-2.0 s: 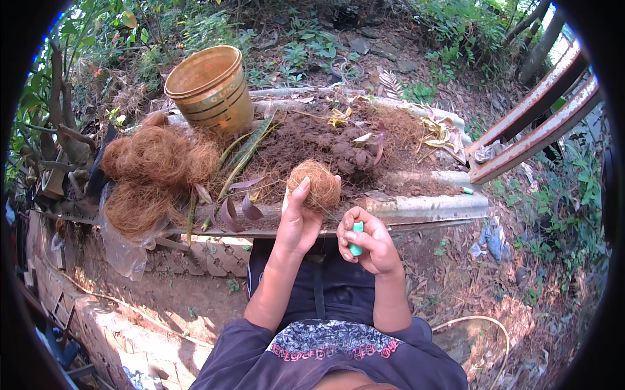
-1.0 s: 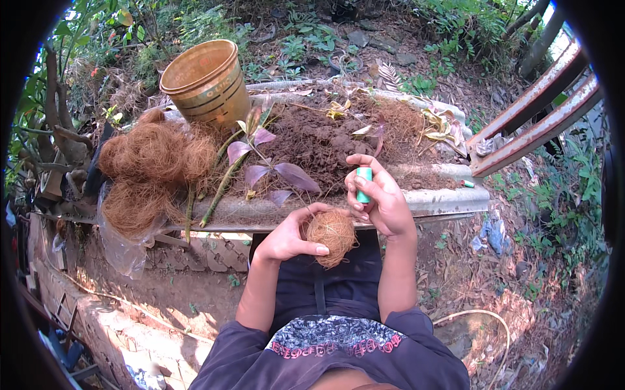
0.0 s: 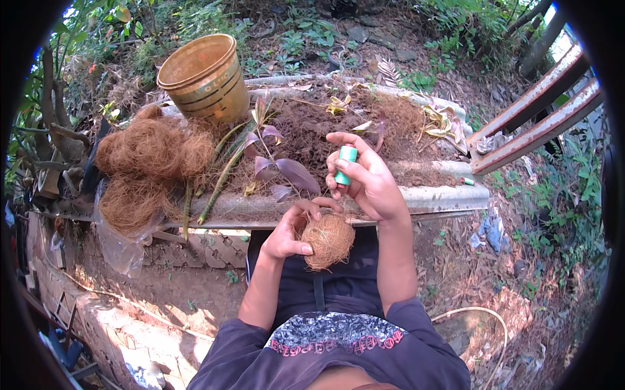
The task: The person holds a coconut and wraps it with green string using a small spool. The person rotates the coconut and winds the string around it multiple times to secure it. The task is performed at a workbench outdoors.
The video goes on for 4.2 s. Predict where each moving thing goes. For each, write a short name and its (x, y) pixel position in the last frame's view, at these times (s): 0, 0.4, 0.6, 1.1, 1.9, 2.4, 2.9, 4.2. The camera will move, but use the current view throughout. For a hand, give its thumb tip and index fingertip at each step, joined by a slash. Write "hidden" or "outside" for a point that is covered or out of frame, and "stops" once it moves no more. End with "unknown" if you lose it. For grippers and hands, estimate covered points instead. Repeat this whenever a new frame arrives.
coconut fiber ball with purple-leaved plant: (327, 241) (326, 237) (326, 233) (313, 219) (318, 208) (307, 185) (309, 185) (320, 219)
small spool of green string: (346, 166) (345, 179) (347, 192) (375, 210) (352, 231) (335, 253) (351, 240) (374, 205)
left hand: (311, 254)/(323, 212) (317, 243)/(324, 214) (319, 239)/(322, 213) (316, 231)/(312, 204) (319, 215)/(313, 184) (294, 184)/(289, 164) (290, 182)/(292, 161) (328, 240)/(323, 187)
right hand: (341, 162)/(330, 139) (337, 180)/(330, 154) (345, 187)/(343, 156) (364, 211)/(356, 192) (336, 234)/(336, 216) (319, 256)/(318, 250) (340, 239)/(342, 232) (364, 197)/(362, 188)

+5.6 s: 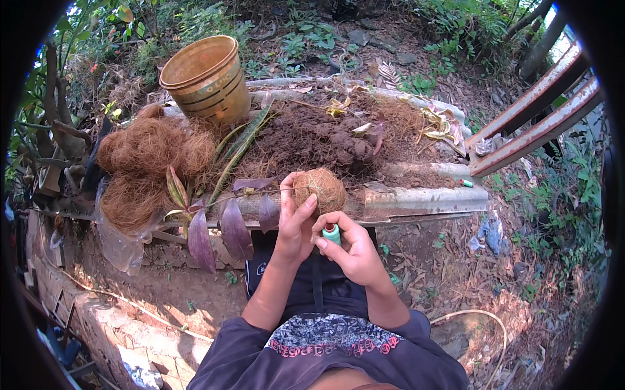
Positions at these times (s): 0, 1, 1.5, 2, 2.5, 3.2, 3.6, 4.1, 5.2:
coconut fiber ball with purple-leaved plant: (318, 193) (308, 188) (318, 219) (312, 195) (322, 202) (316, 216) (310, 226) (308, 230) (306, 194)
small spool of green string: (332, 236) (345, 217) (372, 205) (341, 266) (330, 253) (348, 222) (354, 212) (369, 194) (315, 251)
left hand: (313, 200)/(302, 172) (274, 183)/(310, 171) (318, 231)/(323, 196) (319, 208)/(302, 168) (299, 207)/(319, 182) (289, 211)/(315, 184) (300, 237)/(308, 198) (304, 252)/(309, 205) (299, 200)/(285, 176)
right hand: (319, 242)/(315, 229) (341, 209)/(333, 205) (375, 191)/(368, 186) (324, 279)/(317, 270) (329, 248)/(315, 253) (343, 210)/(337, 203) (347, 204)/(344, 197) (364, 193)/(357, 168) (306, 265)/(300, 255)

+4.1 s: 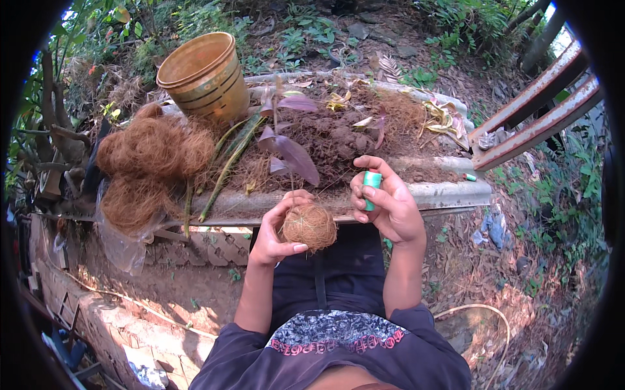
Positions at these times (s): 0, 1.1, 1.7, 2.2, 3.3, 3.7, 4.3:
coconut fiber ball with purple-leaved plant: (310, 227) (306, 191) (299, 188) (316, 235) (305, 188) (303, 187) (298, 183)
small spool of green string: (371, 190) (317, 248) (332, 226) (349, 202) (325, 250) (323, 251) (331, 248)
left hand: (305, 250)/(310, 202) (299, 196)/(285, 173) (292, 193)/(288, 167) (303, 253)/(320, 209) (304, 194)/(288, 169) (295, 188)/(292, 165) (280, 179)/(289, 163)
right hand: (366, 189)/(358, 163) (308, 263)/(302, 253) (337, 230)/(333, 224) (348, 187)/(336, 178) (323, 248)/(318, 229) (322, 250)/(318, 235) (329, 247)/(331, 236)

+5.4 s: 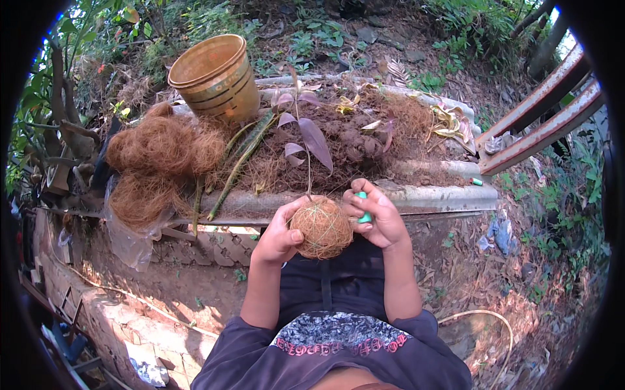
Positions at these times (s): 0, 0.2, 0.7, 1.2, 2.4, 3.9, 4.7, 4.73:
coconut fiber ball with purple-leaved plant: (321, 228) (321, 226) (306, 196) (320, 217) (317, 187) (312, 192) (325, 185) (322, 184)
small spool of green string: (363, 208) (375, 193) (372, 220) (364, 201) (338, 229) (332, 232) (328, 226) (328, 224)
left hand: (301, 238)/(327, 199) (317, 243)/(324, 201) (312, 212)/(293, 173) (322, 237)/(321, 201) (313, 196)/(305, 162) (315, 207)/(297, 171) (307, 199)/(310, 167) (305, 198)/(309, 166)
right hand: (357, 198)/(356, 187) (377, 188)/(369, 165) (358, 218)/(358, 205) (349, 202)/(351, 184) (330, 234)/(325, 220) (318, 229)/(315, 224) (337, 222)/(316, 225) (337, 221)/(317, 223)

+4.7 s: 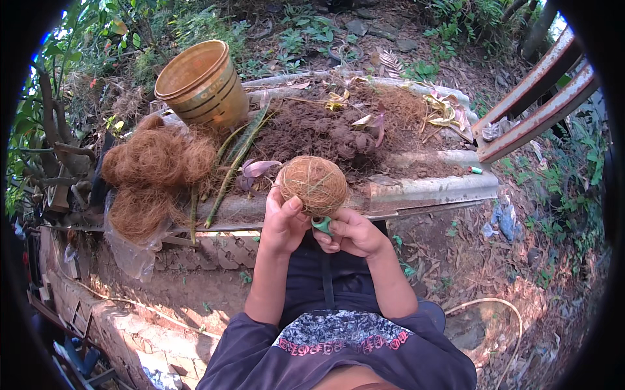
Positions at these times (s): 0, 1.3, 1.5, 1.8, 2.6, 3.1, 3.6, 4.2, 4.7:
coconut fiber ball with purple-leaved plant: (313, 185) (314, 212) (313, 201) (320, 195) (314, 179) (319, 215) (316, 202) (315, 204) (314, 212)
small spool of green string: (322, 225) (357, 230) (327, 253) (331, 242) (328, 230) (371, 202) (354, 211) (354, 202) (354, 204)
left hand: (295, 201)/(300, 168) (322, 237)/(315, 189) (320, 221)/(302, 176) (317, 208)/(304, 168) (295, 187)/(306, 170) (312, 227)/(318, 188) (329, 211)/(310, 178) (327, 219)/(314, 177) (330, 230)/(319, 189)
right hand: (331, 222)/(312, 224) (341, 237)/(336, 221) (316, 263)/(312, 252) (331, 254)/(330, 242) (335, 221)/(325, 204) (368, 193)/(363, 174) (347, 205)/(350, 174) (350, 195)/(352, 165) (355, 196)/(351, 171)

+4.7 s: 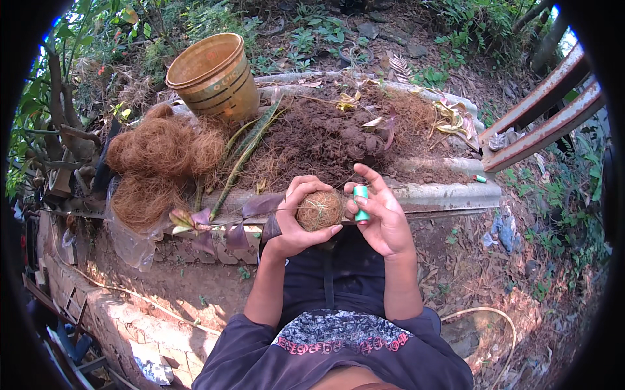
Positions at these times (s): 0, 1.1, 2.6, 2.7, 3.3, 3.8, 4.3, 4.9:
coconut fiber ball with purple-leaved plant: (320, 211) (333, 202) (330, 203) (326, 203) (325, 199) stops
small spool of green string: (361, 205) (368, 204) (372, 204) (370, 205) (369, 202) (371, 204) (372, 202) (376, 192)
left hand: (336, 229)/(327, 187) (348, 222)/(337, 178) (329, 205)/(320, 176) (330, 207)/(320, 175) (324, 203)/(315, 172) (326, 202)/(313, 170) (322, 199)/(314, 169) (336, 201)/(316, 169)
right hand: (363, 196)/(360, 172) (353, 184)/(350, 191) (347, 207)/(351, 202) (345, 206)/(349, 202) (346, 204)/(348, 200) (347, 197)/(350, 196) (351, 197)/(350, 197) (366, 192)/(363, 171)

